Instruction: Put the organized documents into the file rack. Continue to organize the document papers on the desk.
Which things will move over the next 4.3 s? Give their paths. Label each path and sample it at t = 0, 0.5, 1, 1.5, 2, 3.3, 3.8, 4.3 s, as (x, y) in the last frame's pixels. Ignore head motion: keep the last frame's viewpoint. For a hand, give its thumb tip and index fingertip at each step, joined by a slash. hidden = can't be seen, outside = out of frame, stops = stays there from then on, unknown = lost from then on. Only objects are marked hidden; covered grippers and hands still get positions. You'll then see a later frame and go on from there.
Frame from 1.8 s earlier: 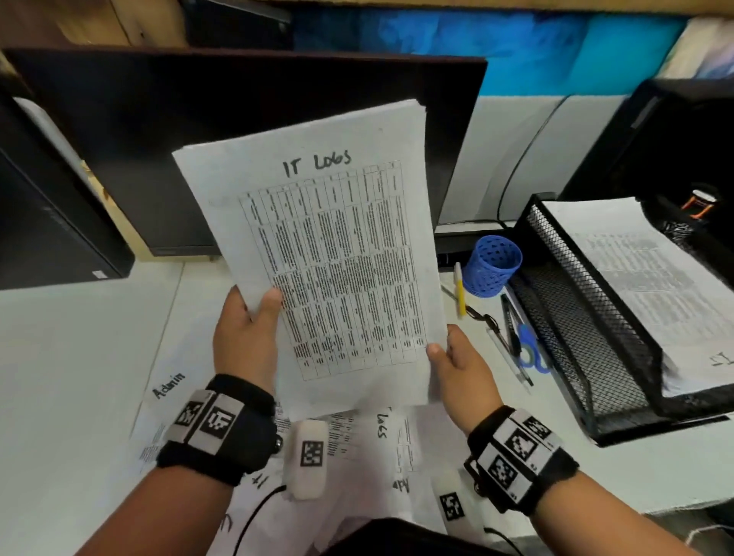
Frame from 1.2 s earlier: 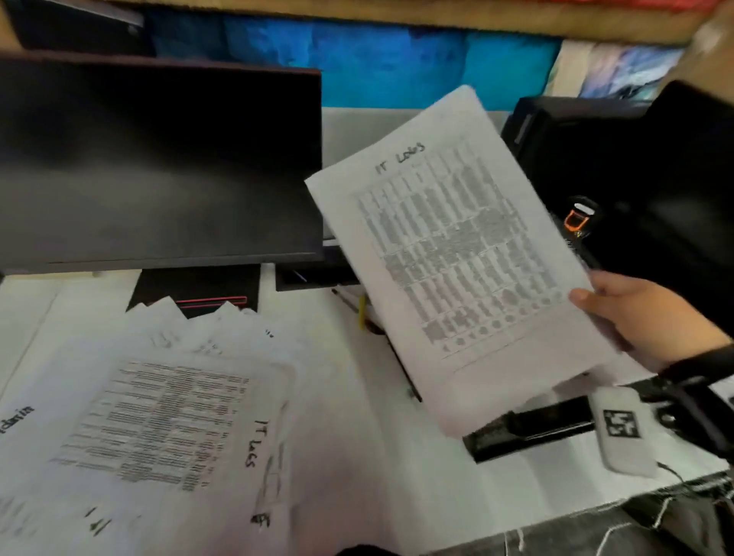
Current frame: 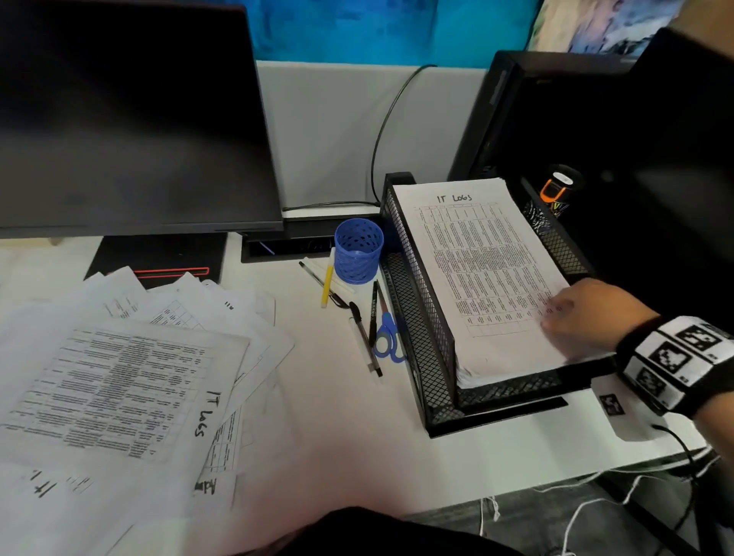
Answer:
paper stack headed IT Logs: (109, 393) (109, 393) (131, 389) (100, 380) (134, 385) (126, 406) (108, 408) (87, 418)

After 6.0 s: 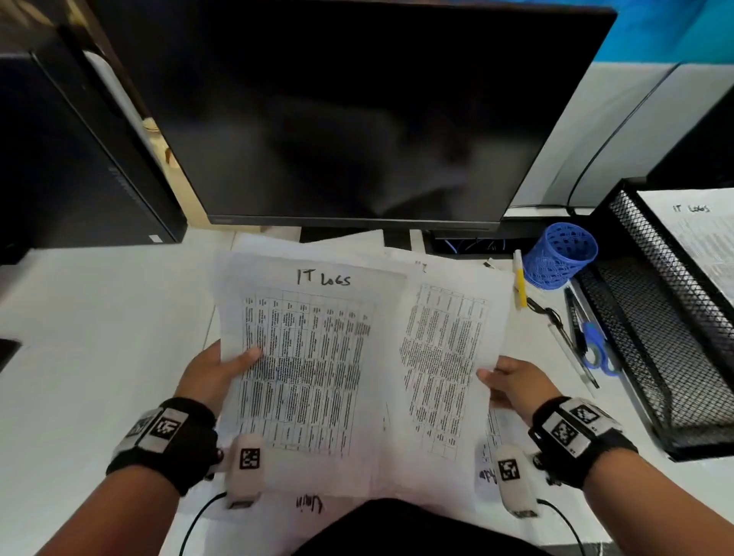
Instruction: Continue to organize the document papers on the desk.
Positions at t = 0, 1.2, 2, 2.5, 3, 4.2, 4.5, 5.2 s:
paper stack headed IT Logs: (307, 373) (347, 401) (328, 393) (358, 400) (366, 387) (352, 342) (339, 372) (355, 339)
left hand: (261, 346)/(257, 336) (298, 422)/(305, 394) (285, 381)/(284, 374) (314, 422)/(310, 405) (302, 360)/(296, 346) (282, 314)/(285, 312) (291, 345)/(274, 339) (306, 344)/(297, 307)
right hand: (479, 374)/(472, 374) (443, 375)/(443, 375) (474, 372)/(504, 359) (482, 376)/(481, 369) (504, 352)/(497, 346) (468, 376)/(460, 352) (434, 406)/(421, 393) (436, 322)/(432, 315)

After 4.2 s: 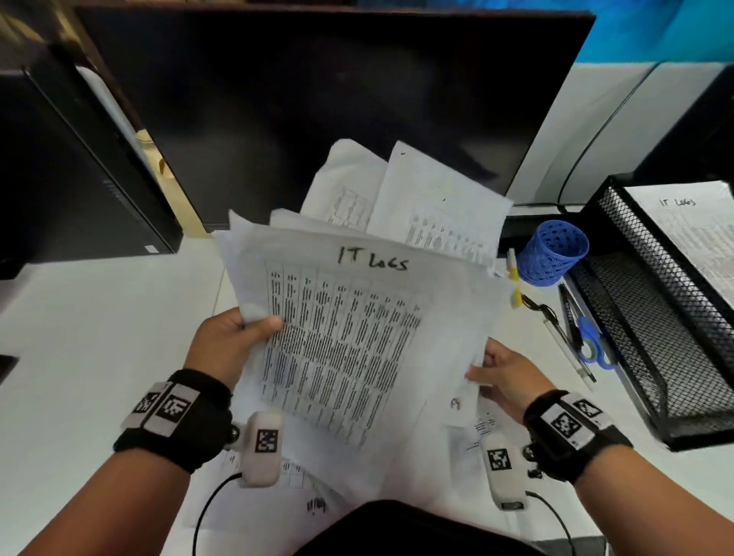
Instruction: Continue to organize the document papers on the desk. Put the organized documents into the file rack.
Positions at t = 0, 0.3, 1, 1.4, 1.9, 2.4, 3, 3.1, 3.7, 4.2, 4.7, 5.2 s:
paper stack headed IT Logs: (350, 344) (339, 375) (353, 341) (368, 280) (372, 281) (373, 275) (375, 280) (383, 288) (384, 277) (432, 262) hidden hidden
left hand: (280, 319)/(283, 317) (290, 350)/(273, 345) (305, 348)/(294, 311) (299, 297)/(276, 261) (337, 295)/(302, 260) (327, 283)/(310, 255) (314, 278)/(315, 256) (324, 284)/(319, 253) (334, 295)/(323, 271) (377, 269)/(376, 250) unknown
right hand: (466, 374)/(457, 351) (434, 405)/(420, 393) (432, 322)/(429, 315) (453, 288)/(471, 253) (467, 194)/(522, 120) (474, 179)/(513, 137) (456, 253)/(474, 232) (444, 271)/(464, 243) (448, 306)/(443, 285) (527, 330)/(520, 312) unknown

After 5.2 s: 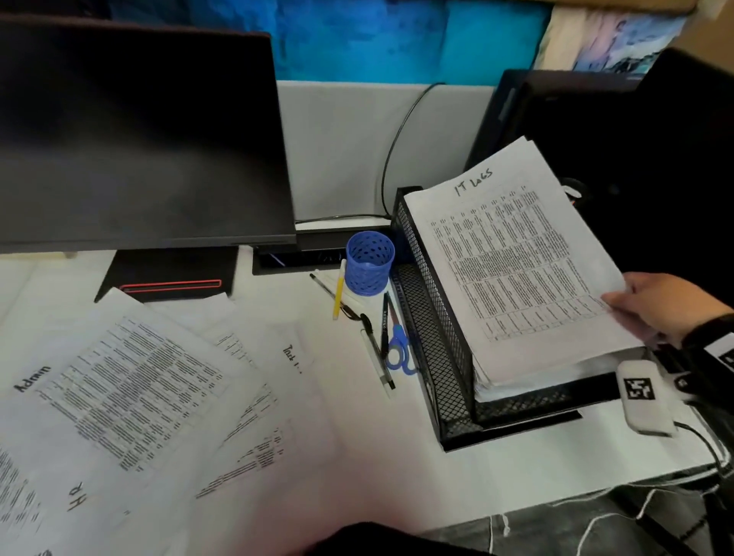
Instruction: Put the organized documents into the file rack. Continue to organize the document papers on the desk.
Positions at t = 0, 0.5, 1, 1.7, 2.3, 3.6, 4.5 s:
paper stack headed Admin: (132, 395) (132, 395) (132, 395) (156, 387) (140, 393) (89, 389) (129, 438)

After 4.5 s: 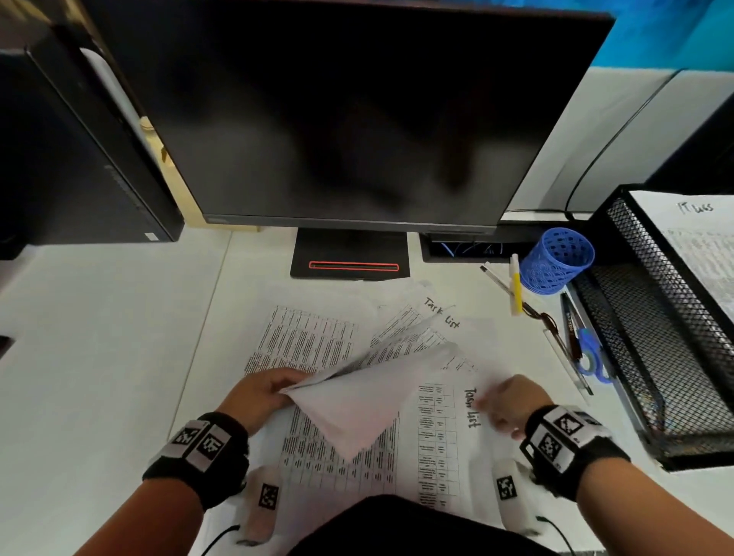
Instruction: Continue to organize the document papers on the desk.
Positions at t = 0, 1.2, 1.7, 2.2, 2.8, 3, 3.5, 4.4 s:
paper stack headed Admin: (350, 407) (368, 382) (329, 394) (303, 399) (297, 391) (294, 383) (339, 396) (338, 365)
left hand: (305, 402)/(319, 383) (306, 327)/(314, 336) (289, 352)/(282, 349) (250, 372)/(244, 376) (241, 374)/(243, 360) (223, 365)/(237, 355) (295, 362)/(291, 335) (278, 329)/(274, 310)
right hand: (473, 404)/(490, 410) (492, 258)/(493, 262) (455, 313)/(456, 309) (466, 393)/(472, 401) (492, 372)/(485, 361) (501, 365)/(497, 364) (440, 376)/(436, 370) (443, 358)/(458, 365)

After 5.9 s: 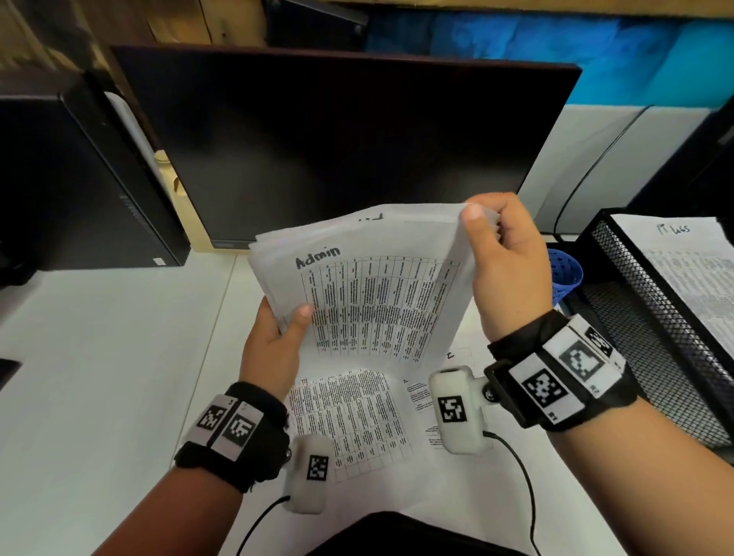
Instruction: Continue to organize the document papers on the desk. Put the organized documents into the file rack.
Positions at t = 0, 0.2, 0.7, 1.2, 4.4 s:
paper stack headed Admin: (369, 298) (368, 297) (367, 296) (380, 308) (644, 376)
left hand: (306, 304)/(296, 279) (304, 297)/(296, 276) (298, 302)/(295, 285) (319, 320)/(302, 293) unknown
right hand: (469, 209)/(461, 213) (431, 228)/(454, 167) (438, 284)/(444, 263) (441, 336)/(436, 316) unknown

